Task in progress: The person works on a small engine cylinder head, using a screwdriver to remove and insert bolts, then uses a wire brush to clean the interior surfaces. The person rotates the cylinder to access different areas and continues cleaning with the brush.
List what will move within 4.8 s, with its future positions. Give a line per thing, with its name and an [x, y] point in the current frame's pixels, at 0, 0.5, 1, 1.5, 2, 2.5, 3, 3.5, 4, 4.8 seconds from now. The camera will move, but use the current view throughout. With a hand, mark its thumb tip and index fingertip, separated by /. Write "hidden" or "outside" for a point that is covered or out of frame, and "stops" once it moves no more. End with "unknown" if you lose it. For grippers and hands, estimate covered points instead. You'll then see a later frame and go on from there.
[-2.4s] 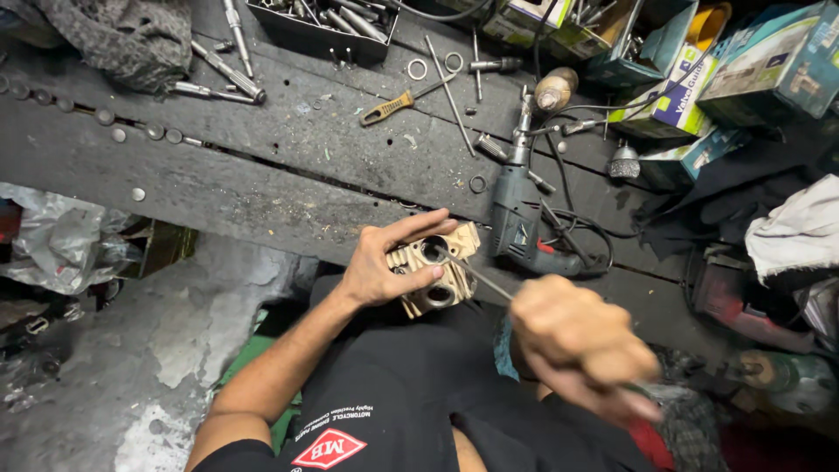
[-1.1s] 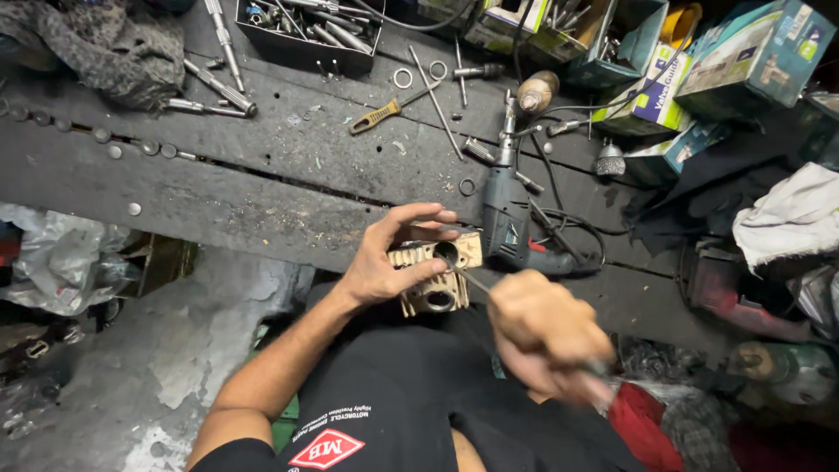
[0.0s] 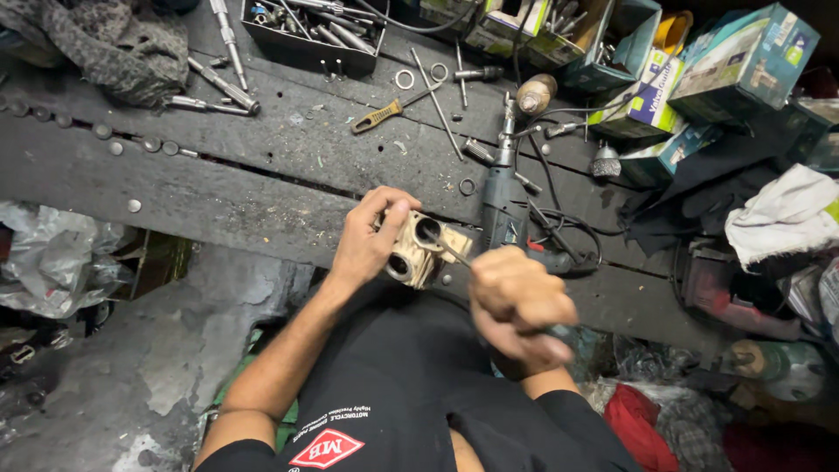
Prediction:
long green-handled screwdriver: [469, 265] [515, 283] [463, 254] [507, 285] [507, 276] [489, 272] [519, 267] [469, 248] [511, 246] [459, 252]
left hand: [402, 202]/[412, 204] [383, 189]/[402, 203] [386, 189]/[400, 206] [393, 191]/[395, 214] [397, 195]/[400, 215] [390, 195]/[394, 219] [386, 194]/[390, 217] [380, 192]/[381, 217] [377, 196]/[376, 222] [384, 195]/[378, 223]
right hand: [597, 389]/[538, 338] [631, 383]/[568, 339] [587, 364]/[541, 322] [646, 400]/[574, 344] [612, 365]/[566, 334] [640, 360]/[574, 327] [683, 343]/[599, 314] [663, 309]/[576, 292] [655, 276]/[576, 271] [656, 311]/[567, 296]

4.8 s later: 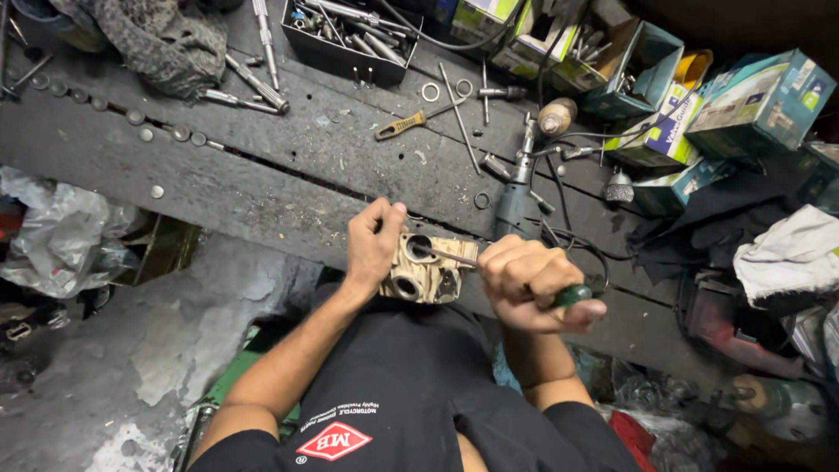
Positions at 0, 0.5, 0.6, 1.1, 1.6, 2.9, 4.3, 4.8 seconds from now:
beige engine cylinder head: [425, 267] [427, 270] [425, 268] [433, 280] [438, 279] [429, 199] [441, 209] [443, 200]
long green-handled screwdriver: [475, 264] [540, 291] [520, 294] [481, 287] [519, 305] [552, 283] [540, 233] [489, 171]
left hand: [398, 204]/[390, 230] [403, 205]/[395, 232] [405, 205]/[395, 233] [423, 214]/[407, 234] [434, 222]/[415, 238] [423, 209]/[385, 162] [467, 233]/[421, 156] [476, 232]/[438, 164]
right hand: [667, 334]/[579, 313] [700, 393]/[600, 349] [705, 403]/[605, 356] [662, 398]/[574, 346] [674, 411]/[587, 365] [633, 263]/[593, 276] [658, 274]/[605, 271] [574, 172]/[544, 198]

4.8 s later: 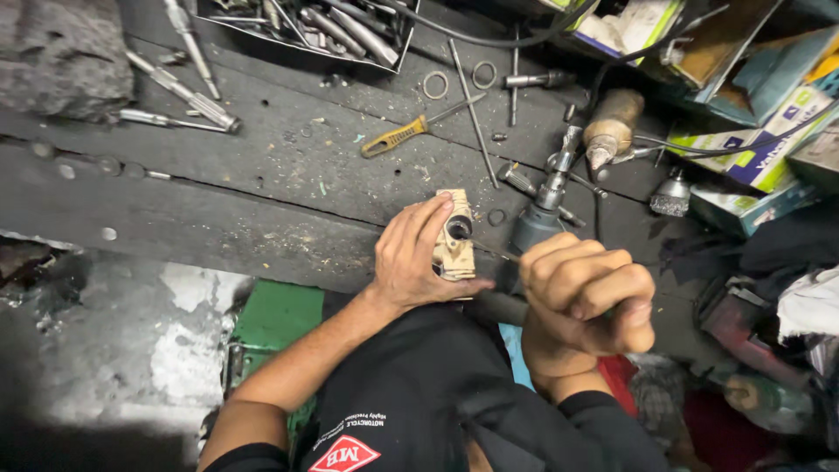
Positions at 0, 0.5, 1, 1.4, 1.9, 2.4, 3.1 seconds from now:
long green-handled screwdriver: [514, 260] [497, 237] [511, 252] [519, 251] [549, 244] [528, 226] [518, 243]
left hand: [490, 279]/[444, 204] [487, 265]/[444, 198] [487, 278]/[442, 211] [490, 284]/[442, 218] [490, 283]/[441, 221] stops
right hand: [640, 310]/[587, 309] [601, 306]/[558, 302] [636, 290]/[593, 297] [672, 270]/[614, 286] [690, 244]/[649, 265] [676, 275]/[600, 289] [653, 286]/[600, 304]

